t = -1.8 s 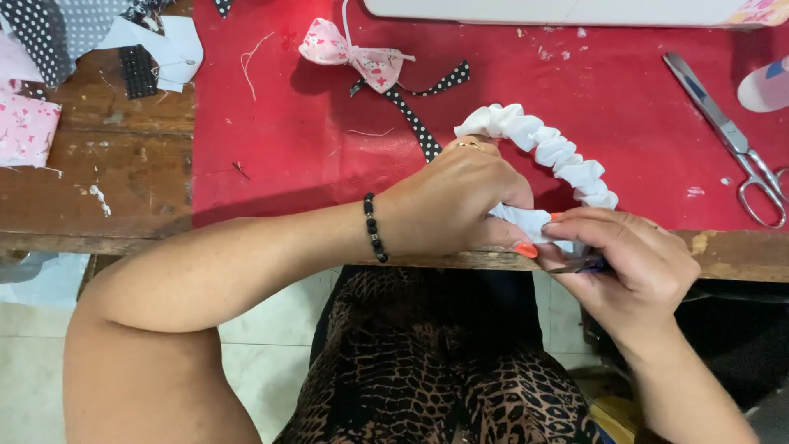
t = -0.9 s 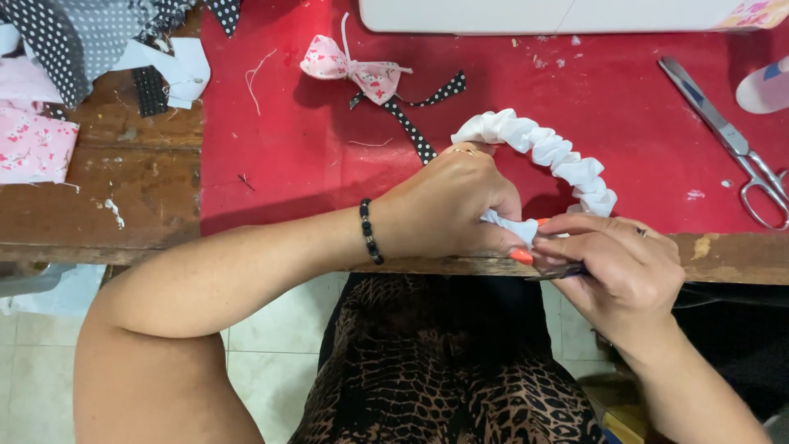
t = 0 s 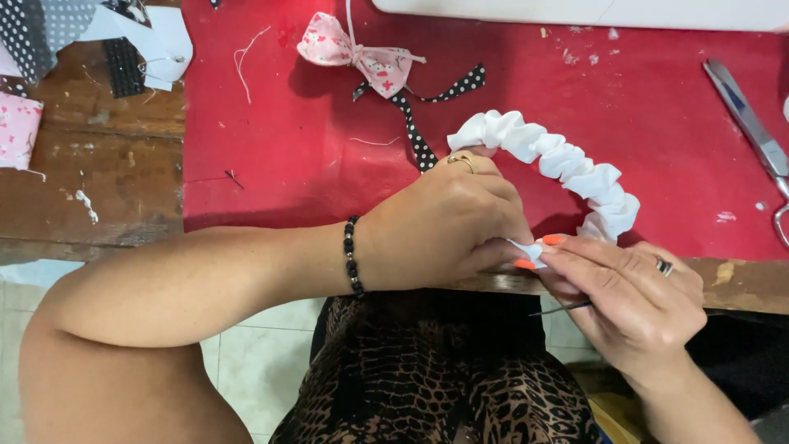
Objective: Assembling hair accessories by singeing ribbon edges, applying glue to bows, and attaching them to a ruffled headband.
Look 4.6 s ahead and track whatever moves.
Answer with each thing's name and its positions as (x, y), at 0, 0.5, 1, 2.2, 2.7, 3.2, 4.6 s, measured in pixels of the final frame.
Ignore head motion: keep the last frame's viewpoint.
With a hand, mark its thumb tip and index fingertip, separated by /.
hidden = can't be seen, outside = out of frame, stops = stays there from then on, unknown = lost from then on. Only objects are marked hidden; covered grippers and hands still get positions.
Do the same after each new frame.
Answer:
white ruffled headband: (545, 183) (542, 181) (538, 180) (532, 235) (526, 237) (529, 192) (523, 209)
blue thread snips: (567, 306) (583, 291) (598, 323) (684, 235) (620, 214) (706, 198) outside
left hand: (528, 257)/(524, 252) (520, 249)/(522, 241) (529, 228)/(535, 235) (545, 196)/(542, 193) (524, 172)/(526, 195) (527, 161)/(531, 127) (519, 125)/(499, 141)
right hand: (547, 259)/(548, 251) (554, 256)/(555, 230) (570, 259)/(577, 238) (571, 207)/(576, 195) (551, 201)/(564, 186) (660, 177)/(704, 109) (547, 158)/(549, 174)

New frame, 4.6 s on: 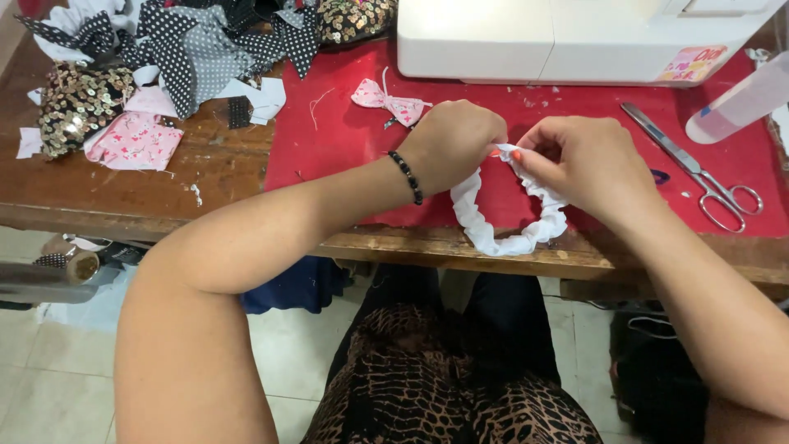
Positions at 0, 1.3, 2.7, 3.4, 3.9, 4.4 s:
white ruffled headband: (508, 200) (509, 198) (512, 197) (498, 197) (509, 179) (513, 166)
left hand: (499, 144)/(487, 156) (479, 139)/(464, 143) (505, 157)/(503, 129) (493, 137)/(485, 149) (491, 254)/(470, 217) (460, 149)/(477, 173)
right hand: (516, 155)/(520, 168) (526, 138)/(515, 139) (570, 168)/(564, 154) (515, 252)/(514, 227) (545, 219)/(546, 218) (531, 219)/(538, 194)

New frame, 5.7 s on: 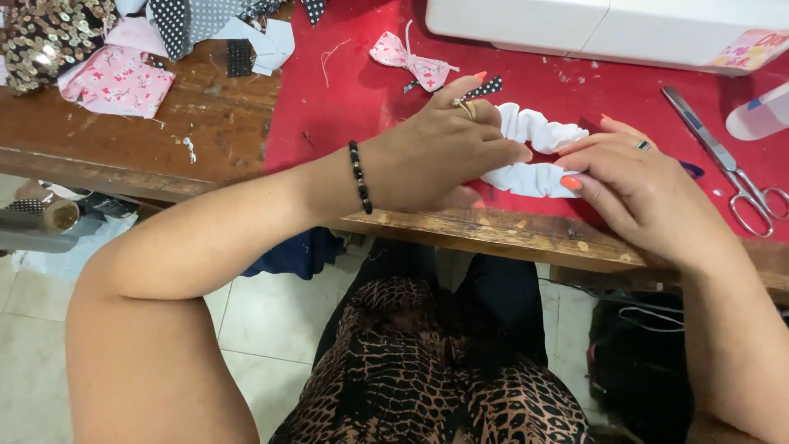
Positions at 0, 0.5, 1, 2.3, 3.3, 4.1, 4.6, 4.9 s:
white ruffled headband: (524, 150) (538, 158) (531, 146) (530, 149) (535, 148) (554, 108) (547, 140) (546, 141)
pink patterned bow: (409, 60) (409, 60) (409, 60) hidden (529, 190) (528, 123) (529, 186) (565, 203)
left hand: (470, 190)/(520, 164) (496, 190)/(485, 189) (511, 184)/(483, 196) (560, 222)/(573, 222) (498, 178)/(477, 191) (519, 118)/(511, 124) (525, 184)/(488, 185) (585, 187)/(585, 204)
right hand: (573, 181)/(555, 170) (520, 231)/(523, 187) (522, 199)/(535, 188) (533, 259)/(559, 207) (547, 203)/(556, 163) (643, 177)/(651, 157) (545, 198)/(555, 184) (604, 207)/(599, 205)

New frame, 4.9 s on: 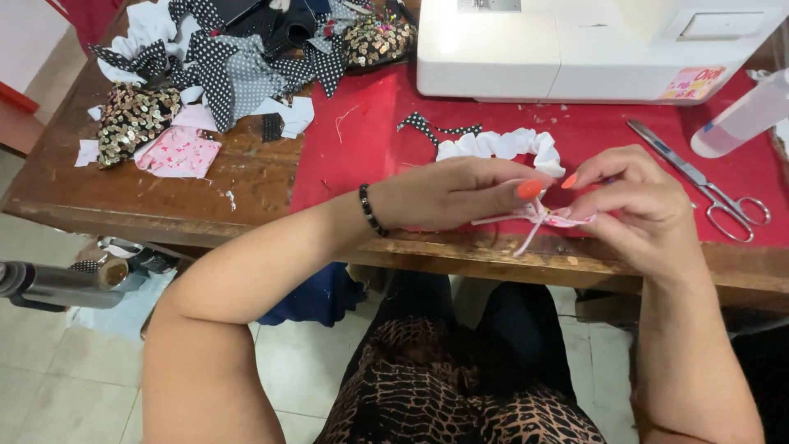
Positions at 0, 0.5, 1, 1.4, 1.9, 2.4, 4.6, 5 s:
white ruffled headband: (502, 160) (502, 160) (502, 160) (504, 161) (502, 164) (511, 159) (470, 159) (470, 159)
pink patterned bow: (542, 216) (539, 212) (550, 269) (507, 200) (505, 196) (509, 186) (511, 226) (552, 189)
translucent glue bottle: (742, 116) (742, 116) (742, 116) (742, 116) (742, 116) (742, 116) (788, 247) (770, 234)
left hand: (531, 189)/(551, 211) (540, 220)/(559, 177) (486, 208)/(492, 200) (495, 173)/(463, 189) (489, 196)/(472, 205) (502, 178)/(473, 181) (500, 242)/(505, 247) (558, 218)/(550, 226)
right hand: (576, 216)/(571, 215) (564, 180)/(570, 147) (580, 275)/(569, 265) (526, 208)/(530, 197) (532, 187)/(542, 181) (555, 170)/(561, 148) (762, 240)/(759, 227) unknown

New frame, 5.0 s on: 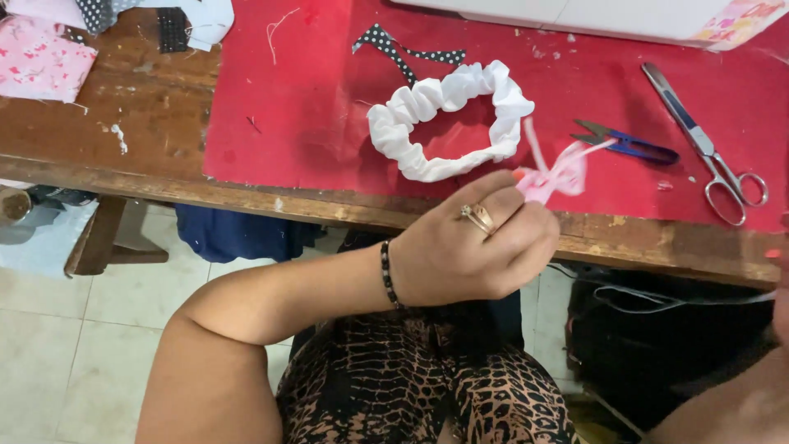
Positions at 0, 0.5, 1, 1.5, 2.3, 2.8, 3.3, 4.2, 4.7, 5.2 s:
pink patterned bow: (549, 180) (545, 198) (542, 213) (539, 226) stops
translucent glue bottle: (749, 218) (743, 209) (723, 182) (709, 200) outside hidden hidden (769, 209) (730, 210) (725, 208)
left hand: (550, 220)/(536, 223) (655, 289)/(691, 130) (660, 221)/(613, 166) (649, 209)/(594, 155) (664, 239)/(704, 175) (547, 147)/(581, 62) (569, 198)/(622, 109) (619, 216)/(629, 153) (596, 202)/(602, 167) (595, 201)/(608, 168)

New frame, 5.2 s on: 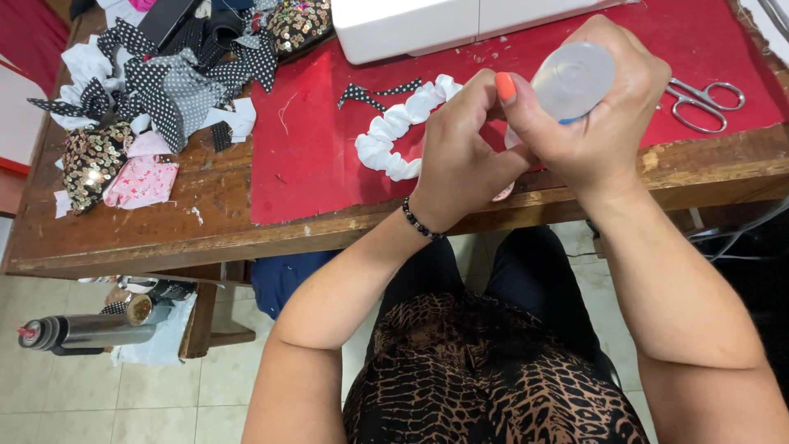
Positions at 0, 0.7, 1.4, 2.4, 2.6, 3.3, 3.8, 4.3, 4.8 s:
pink patterned bow: (504, 192) (504, 192) (504, 192) (514, 160) (514, 158) (510, 151) (358, 252) (312, 317) (222, 306)
translucent glue bottle: (565, 91) (560, 93) (562, 91) (569, 88) (566, 90) (578, 24) outside (510, 87) hidden
left hand: (532, 140)/(520, 109) (530, 139)/(519, 113) (532, 138)/(522, 111) (529, 206)/(514, 183) (521, 204)/(517, 179) (500, 158)/(501, 172) (322, 258)/(344, 245) (281, 310)/(304, 306) (205, 303)/(192, 295)
right hand: (500, 73)/(562, 92) (497, 72)/(558, 96) (499, 72)/(560, 91) (536, 77)/(582, 88) (542, 83)/(580, 92) unknown

